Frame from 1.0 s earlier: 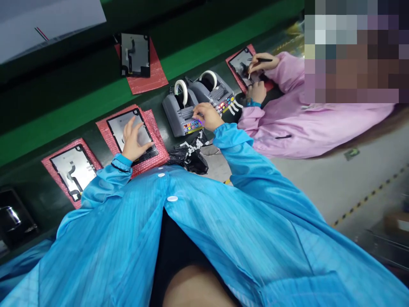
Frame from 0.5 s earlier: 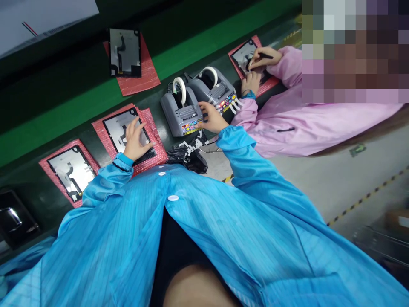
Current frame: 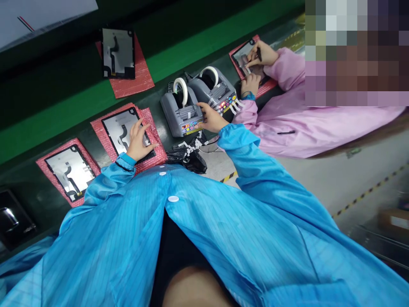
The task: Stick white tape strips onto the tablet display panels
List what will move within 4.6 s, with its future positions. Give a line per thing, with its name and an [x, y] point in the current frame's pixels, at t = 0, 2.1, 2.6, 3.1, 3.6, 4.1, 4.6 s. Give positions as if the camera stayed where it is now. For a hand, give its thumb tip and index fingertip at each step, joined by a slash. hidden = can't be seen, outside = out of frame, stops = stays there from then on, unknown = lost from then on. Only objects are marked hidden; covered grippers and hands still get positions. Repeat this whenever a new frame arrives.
tablet display panel: [118, 54] [99, 68] [93, 99] [111, 122] [126, 141] stops
pink bubble wrap sleeve: [128, 67] [112, 81] [109, 129] [123, 141] [134, 152] stops
white tape strip: hidden hidden hidden [190, 119] [192, 120] [197, 136] hidden
left hand: [160, 146]/[150, 126] [102, 77]/[98, 78] [83, 119]/[83, 124] unknown

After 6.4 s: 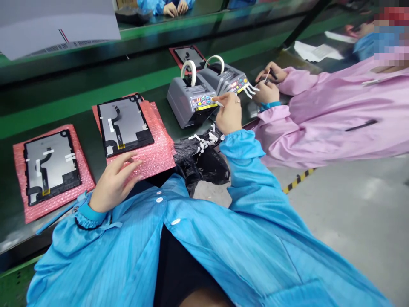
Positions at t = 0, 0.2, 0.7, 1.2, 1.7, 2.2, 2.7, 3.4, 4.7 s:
white tape strip: [218, 102] [218, 102] [212, 119] [210, 126] [205, 152] hidden hidden hidden hidden
white tape strip: hidden hidden [219, 104] [219, 104] [219, 104] [219, 104] [219, 104] [205, 115] [123, 116]
left hand: [137, 173]/[144, 162] [134, 172]/[139, 162] [133, 172]/[137, 163] [133, 172]/[137, 163] [137, 172]/[142, 163] [127, 166]/[129, 158] [102, 145]/[103, 133] [105, 118]/[107, 116] [120, 134]/[130, 124]
right hand: [225, 113]/[217, 101] [219, 109]/[212, 101] [219, 107]/[214, 119] [210, 130]/[211, 132] [203, 159]/[204, 156] [202, 163]/[199, 160] [201, 166]/[198, 165] [203, 118]/[204, 122] [129, 113]/[132, 118]

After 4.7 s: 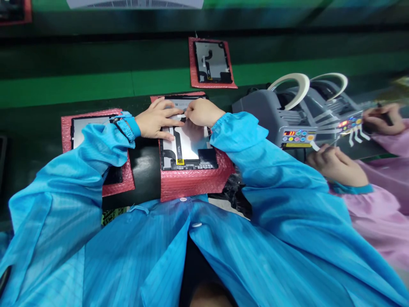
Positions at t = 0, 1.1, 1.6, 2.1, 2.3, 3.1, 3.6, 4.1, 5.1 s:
tablet display panel: [212, 62] [194, 59] [197, 91] [192, 133] [195, 135] stops
pink bubble wrap sleeve: [213, 66] [191, 66] [193, 101] [187, 140] [191, 141] stops
white tape strip: [314, 146] [314, 146] [314, 146] [257, 166] [258, 167] [195, 112] [189, 113] stops
left hand: [178, 142]/[184, 127] [175, 117]/[176, 99] [179, 107]/[175, 108] [175, 145]/[163, 120] [176, 117]/[166, 118] [182, 139]/[187, 126] [182, 138]/[188, 119] [181, 133]/[186, 116] [186, 126]/[182, 113]
right hand: [187, 113]/[186, 118] [200, 46]/[200, 49] [215, 108]/[216, 105] [263, 157]/[259, 171] [290, 155]/[272, 166] [194, 109]/[198, 116] [192, 114]/[191, 118] [278, 130]/[273, 146] [317, 145]/[352, 149]

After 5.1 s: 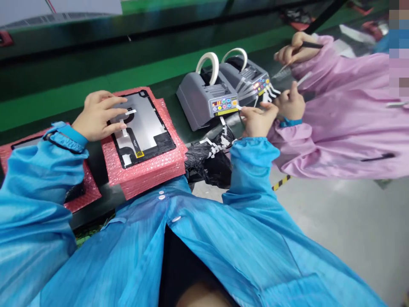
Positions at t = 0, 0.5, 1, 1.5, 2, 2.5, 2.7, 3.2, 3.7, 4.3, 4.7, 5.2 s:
tablet display panel: [141, 129] [141, 129] [141, 129] [141, 129] [141, 129] [141, 129] [141, 129] [141, 129] [141, 129] [141, 129] [137, 128] [121, 133]
pink bubble wrap sleeve: [141, 137] [141, 137] [141, 137] [141, 137] [141, 137] [141, 137] [141, 137] [141, 137] [141, 137] [141, 137] [139, 135] [127, 141]
white tape strip: [131, 112] hidden hidden hidden hidden hidden hidden hidden hidden hidden [129, 114] [117, 112]
white tape strip: [239, 108] [162, 113] [157, 113] [160, 119] [160, 122] [156, 121] [156, 121] [156, 121] [156, 121] [156, 121] [153, 123] [138, 125]
white tape strip: [265, 97] [183, 81] [170, 86] [168, 95] [164, 102] [159, 109] [157, 113] [156, 116] [156, 118] [157, 120] [154, 119] [143, 116]
left hand: [127, 122]/[127, 112] [164, 112]/[157, 117] [161, 114]/[153, 121] [160, 118]/[154, 123] [159, 121]/[154, 125] [154, 105]/[149, 111] [152, 112]/[148, 116] [153, 114]/[148, 120] [153, 115]/[149, 121] [153, 120]/[148, 119] [101, 117]/[96, 126] [92, 133]/[91, 139]
right hand: [243, 110]/[264, 106] [162, 110]/[182, 94] [157, 111]/[176, 96] [160, 120]/[172, 102] [158, 123]/[168, 106] [159, 106]/[166, 112] [158, 109]/[165, 115] [154, 113]/[162, 115] [155, 116]/[161, 118] [151, 120]/[167, 119] [159, 118]/[167, 121] [140, 114]/[142, 112]

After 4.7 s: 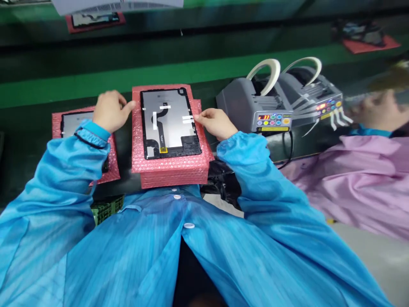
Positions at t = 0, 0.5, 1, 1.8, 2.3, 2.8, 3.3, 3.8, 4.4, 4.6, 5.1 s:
tablet display panel: [170, 123] [158, 122] [80, 148] [87, 127] stops
pink bubble wrap sleeve: [169, 130] [160, 131] [84, 152] [84, 132] stops
white tape strip: [165, 107] [159, 101] [85, 130] hidden hidden hidden [83, 128] stops
white tape strip: [188, 121] [175, 120] [94, 147] hidden hidden hidden hidden hidden hidden hidden hidden
white tape strip: [188, 118] [181, 111] [98, 140] hidden hidden hidden hidden hidden hidden hidden hidden
white tape strip: hidden hidden hidden [261, 135] [289, 139] [297, 129] [230, 97] [208, 95] [203, 98] [200, 99] [200, 105]
white tape strip: hidden hidden hidden hidden [263, 135] [254, 135] [199, 122] [188, 119] [186, 123] stops
left hand: [139, 104]/[132, 112] [127, 118]/[124, 123] [67, 150]/[58, 148] [157, 116]/[156, 114] [170, 117]/[168, 118] [200, 123]/[198, 122] [192, 121]/[188, 124] [183, 118]/[179, 122] [183, 121]/[179, 124] [182, 121]/[179, 125] [181, 107]/[177, 109]
right hand: [193, 117]/[200, 122] [177, 109]/[179, 107] [93, 141]/[94, 135] [259, 133]/[256, 142] [276, 135]/[278, 143] [252, 135]/[280, 136] [202, 123]/[225, 109] [190, 117]/[207, 103] [191, 113]/[204, 105] [188, 116]/[202, 105] [195, 111]/[205, 107]

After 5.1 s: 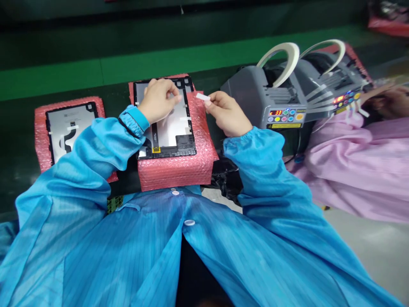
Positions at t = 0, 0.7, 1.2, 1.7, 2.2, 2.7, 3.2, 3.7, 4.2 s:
tablet display panel: [165, 119] [165, 119] [165, 119] [165, 119] [163, 121] [160, 97] [171, 139] [144, 130] [81, 142]
pink bubble wrap sleeve: [171, 136] [171, 136] [171, 136] [171, 136] [171, 136] [171, 136] [174, 140] [156, 127] [92, 145]
white tape strip: [159, 100] [159, 100] [159, 100] [159, 100] [159, 100] [159, 71] [167, 117] [135, 106] [75, 126]
white tape strip: [203, 97] [185, 110] [184, 114] [185, 115] [183, 112] [186, 90] [193, 128] [175, 105] [103, 133]
white tape strip: [185, 119] [185, 119] [185, 119] [185, 119] [185, 119] [186, 99] [193, 136] [172, 118] [100, 140]
left hand: [181, 101]/[177, 103] [181, 107]/[178, 112] [180, 110]/[177, 116] [181, 112]/[177, 115] [137, 113]/[132, 123] [129, 80]/[130, 99] [146, 131]/[136, 134] [117, 135]/[111, 142] [55, 146]/[54, 146]
right hand: [197, 104]/[208, 100] [182, 109]/[192, 112] [182, 110]/[188, 113] [190, 120]/[185, 120] [195, 104]/[200, 106] [191, 82]/[198, 99] [195, 121]/[204, 131] [166, 96]/[168, 94] unknown

